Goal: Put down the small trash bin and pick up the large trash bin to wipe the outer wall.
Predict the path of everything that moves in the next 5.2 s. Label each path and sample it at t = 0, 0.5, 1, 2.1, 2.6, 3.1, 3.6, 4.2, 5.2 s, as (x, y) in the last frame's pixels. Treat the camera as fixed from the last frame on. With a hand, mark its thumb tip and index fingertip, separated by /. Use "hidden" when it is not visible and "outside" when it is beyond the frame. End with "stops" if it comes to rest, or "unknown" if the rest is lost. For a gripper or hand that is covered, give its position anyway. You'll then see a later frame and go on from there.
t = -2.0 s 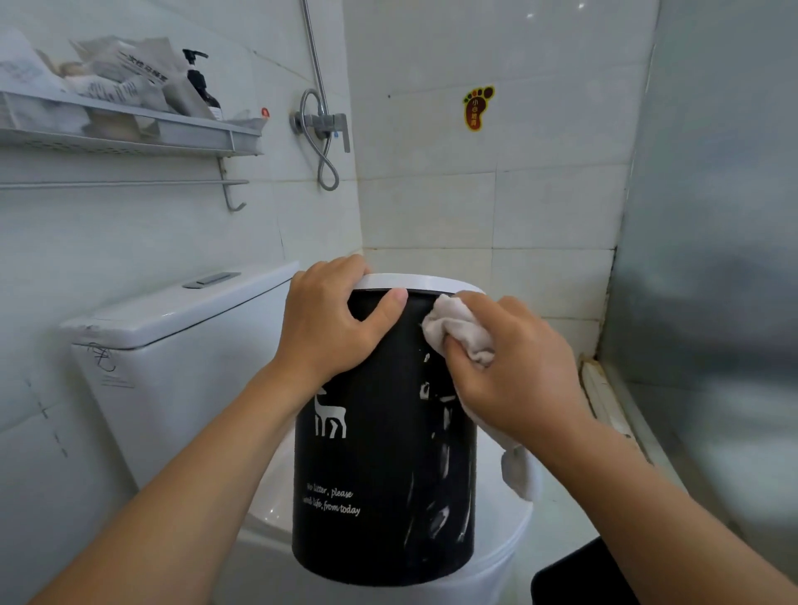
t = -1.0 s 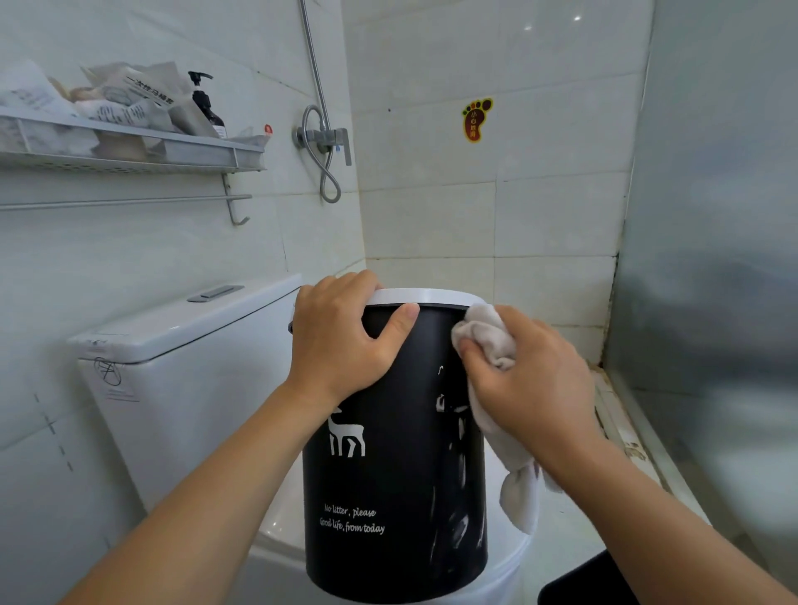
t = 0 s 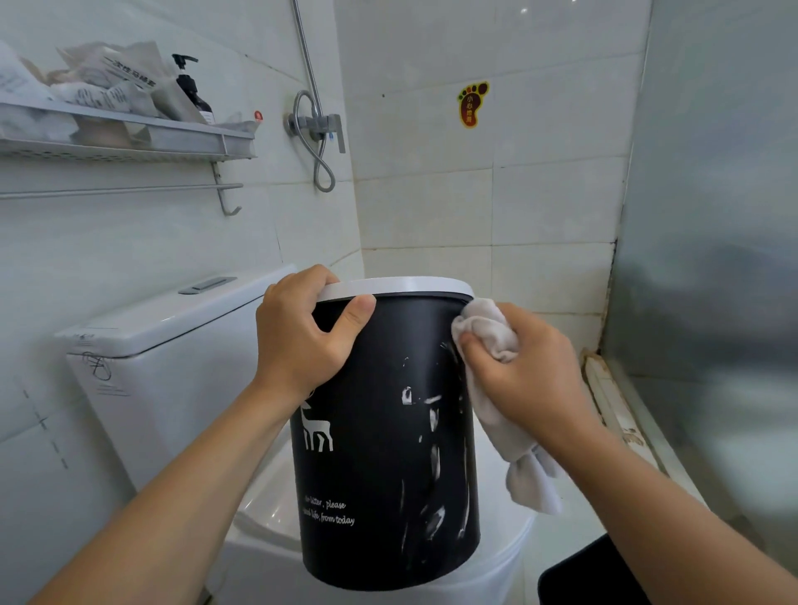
round black trash bin with white rim: (384, 430) (389, 419) (390, 418) (397, 397) (392, 393) (392, 391) (392, 383) (384, 377) (380, 372)
small white towel: (494, 380) (478, 388) (485, 392) (455, 407) (449, 384) (464, 380) (449, 413) (436, 367) (429, 389)
left hand: (362, 293)/(330, 311) (363, 288)/(332, 309) (357, 290)/(327, 312) (378, 276)/(339, 298) (369, 275)/(327, 294) (386, 285)/(371, 268) (424, 298)/(396, 251) (405, 293)/(377, 253) (405, 289)/(373, 251)
right hand: (466, 330)/(479, 336) (452, 338)/(472, 349) (461, 344)/(482, 360) (426, 396)/(426, 381) (415, 363)/(428, 360) (432, 344)/(445, 344) (427, 416)/(420, 388) (412, 362)/(406, 330) (410, 386)/(401, 365)

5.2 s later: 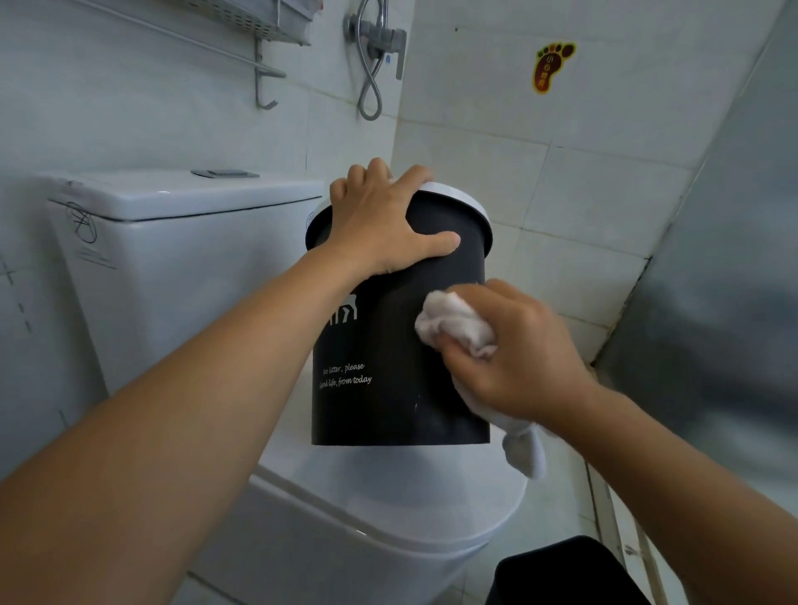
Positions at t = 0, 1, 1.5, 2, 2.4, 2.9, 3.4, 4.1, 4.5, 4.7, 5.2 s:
round black trash bin with white rim: (400, 318) (401, 320) (397, 320) (391, 319) (387, 334) (383, 329) (374, 326) (377, 333) (369, 321) (359, 315) (356, 314)
small white towel: (464, 347) (439, 336) (463, 324) (481, 312) (434, 373) (459, 331) (429, 363) (456, 288) (409, 408) (443, 389) (409, 442)
left hand: (456, 232)/(428, 180) (459, 233)/(429, 182) (451, 232)/(418, 184) (436, 229)/(403, 183) (438, 208)/(416, 192) (427, 205)/(389, 196) (412, 202)/(374, 195) (422, 205)/(382, 199) (400, 194)/(362, 195) (382, 188)/(344, 192) (376, 183)/(339, 189)
right hand: (443, 338)/(438, 313) (424, 344)/(408, 310) (445, 311)/(444, 282) (461, 286)/(465, 269) (412, 376)/(403, 337) (438, 318)/(436, 297) (415, 362)/(405, 328) (427, 258)/(429, 244) (402, 420)/(383, 381) (423, 380)/(418, 344) (398, 455)/(379, 414)

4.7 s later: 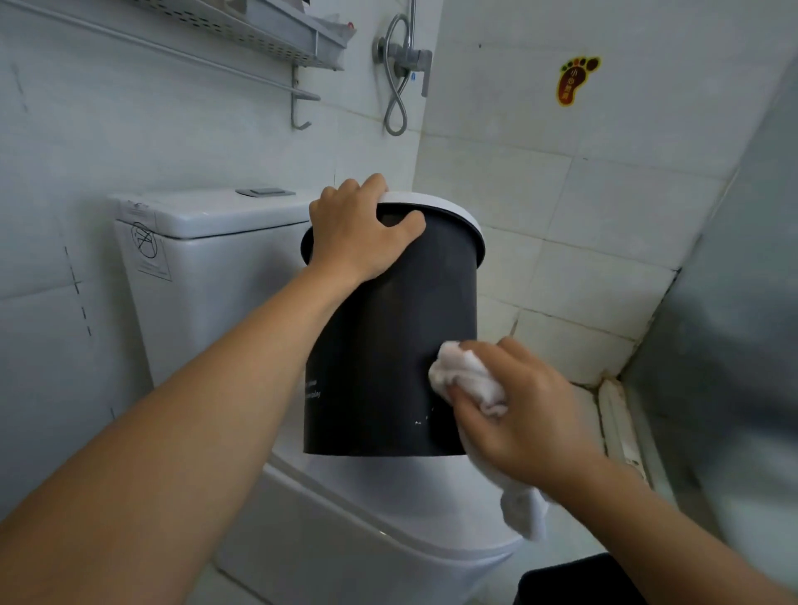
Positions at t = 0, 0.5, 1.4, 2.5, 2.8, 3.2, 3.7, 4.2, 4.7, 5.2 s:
round black trash bin with white rim: (390, 327) (388, 325) (393, 328) (408, 328) (421, 330) (415, 329) (440, 349) (433, 364) (437, 354) (447, 363)
small white towel: (474, 399) (441, 449) (453, 438) (538, 408) (491, 435) (509, 409) (533, 370) (449, 337) (509, 311) (496, 311)
left hand: (414, 207)/(379, 211) (409, 203)/(374, 208) (417, 205)/(383, 209) (419, 204)/(387, 214) (436, 206)/(402, 218) (431, 205)/(397, 219) (452, 224)/(412, 238) (452, 222)/(403, 260) (420, 210)/(371, 253) (422, 204)/(382, 251)
right hand: (454, 391)/(449, 356) (431, 461)/(413, 422) (438, 449)/(426, 412) (517, 390)/(517, 372) (481, 448)/(466, 410) (495, 419)/(491, 391) (509, 344)/(515, 333) (422, 341)/(439, 312) (497, 291)/(511, 273) (474, 302)/(485, 273)

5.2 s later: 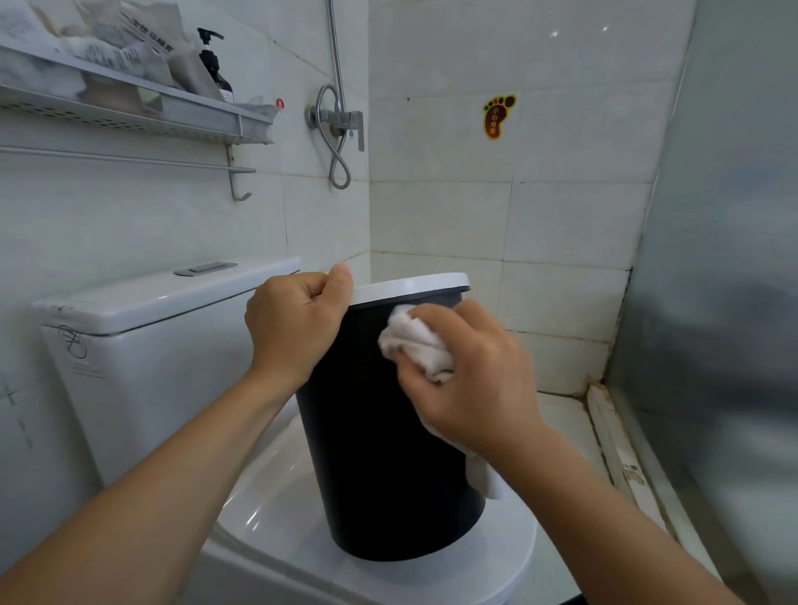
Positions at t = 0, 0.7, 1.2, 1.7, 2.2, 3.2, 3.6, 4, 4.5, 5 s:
round black trash bin with white rim: (388, 417) (394, 418) (379, 427) (378, 441) (387, 427) (383, 422) (373, 433) (378, 424) (394, 408) (421, 468)
small white towel: (424, 357) (472, 364) (418, 358) (390, 365) (492, 366) (483, 386) (493, 390) (452, 366) (494, 375) (602, 457)
left hand: (338, 266)/(306, 316) (394, 262)/(374, 272) (381, 254)/(340, 286) (367, 260)/(323, 291) (356, 259)/(311, 305) (334, 256)/(301, 302) (320, 256)/(296, 307) (328, 253)/(295, 302) (396, 265)/(356, 298) (441, 374)/(409, 375)
right hand: (401, 352)/(408, 322) (451, 328)/(459, 313) (397, 382)/(407, 317) (373, 375)/(370, 330) (474, 311)/(478, 314) (468, 337)/(469, 329) (483, 334)/(481, 339) (433, 340)/(432, 317) (465, 322)/(468, 318) (555, 362)/(568, 382)

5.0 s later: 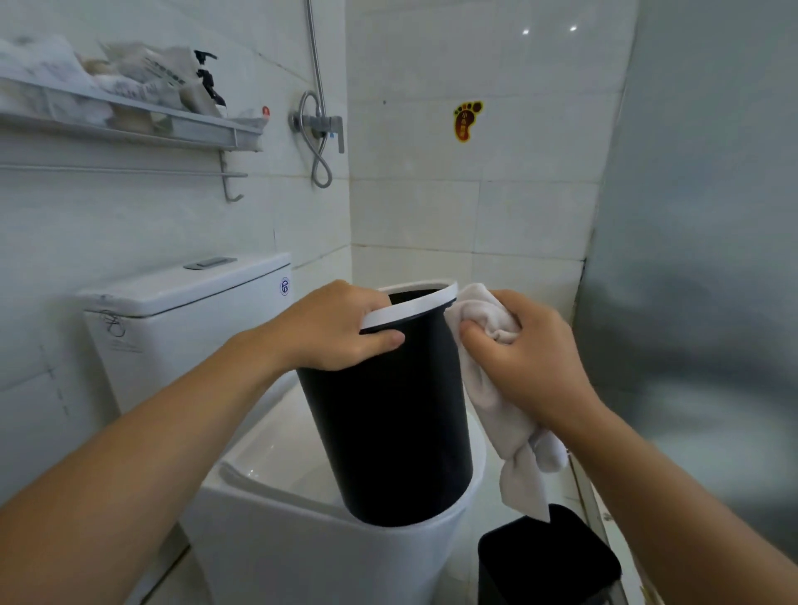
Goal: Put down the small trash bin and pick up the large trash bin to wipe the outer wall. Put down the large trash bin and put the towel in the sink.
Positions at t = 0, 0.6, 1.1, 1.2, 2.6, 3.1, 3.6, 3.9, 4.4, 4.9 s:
round black trash bin with white rim: (389, 402) (351, 519) outside outside outside outside stops
small white towel: (499, 380) outside outside outside outside outside (432, 524) (396, 490) (382, 466) (375, 304)
left hand: (401, 336)/(380, 337) (435, 567)/(363, 538) outside outside outside outside (395, 483)/(386, 438) (376, 442)/(362, 407) (382, 405)/(380, 384) (364, 269)/(358, 248)
right hand: (473, 323)/(480, 335) (538, 494)/(561, 523) (589, 578)/(602, 583) (591, 587)/(606, 579) outside outside (406, 484)/(416, 466) (389, 443)/(391, 415) (370, 429)/(378, 402) (388, 303)/(390, 291)

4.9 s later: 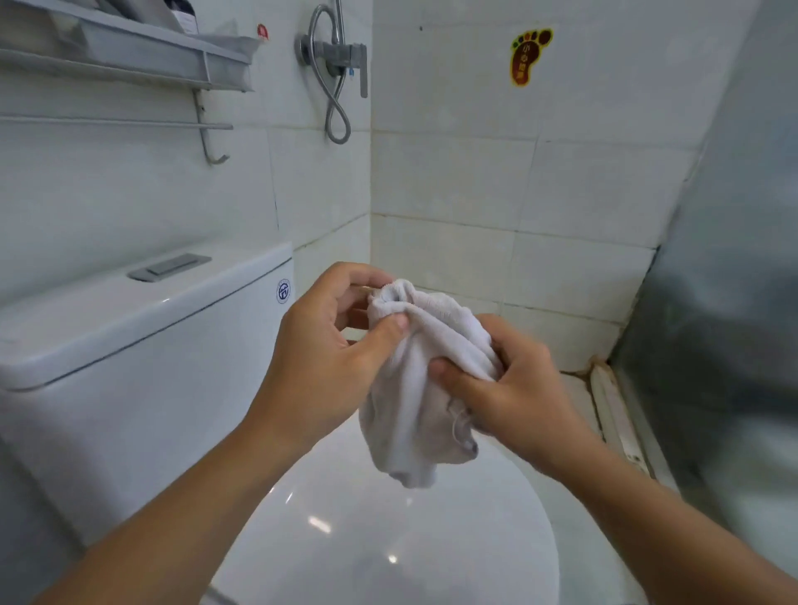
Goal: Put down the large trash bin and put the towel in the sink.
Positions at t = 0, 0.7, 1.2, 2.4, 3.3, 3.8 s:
small white towel: (421, 377) outside hidden hidden hidden hidden
left hand: (405, 316)/(397, 283) outside unknown
right hand: (440, 367)/(444, 347) outside unknown

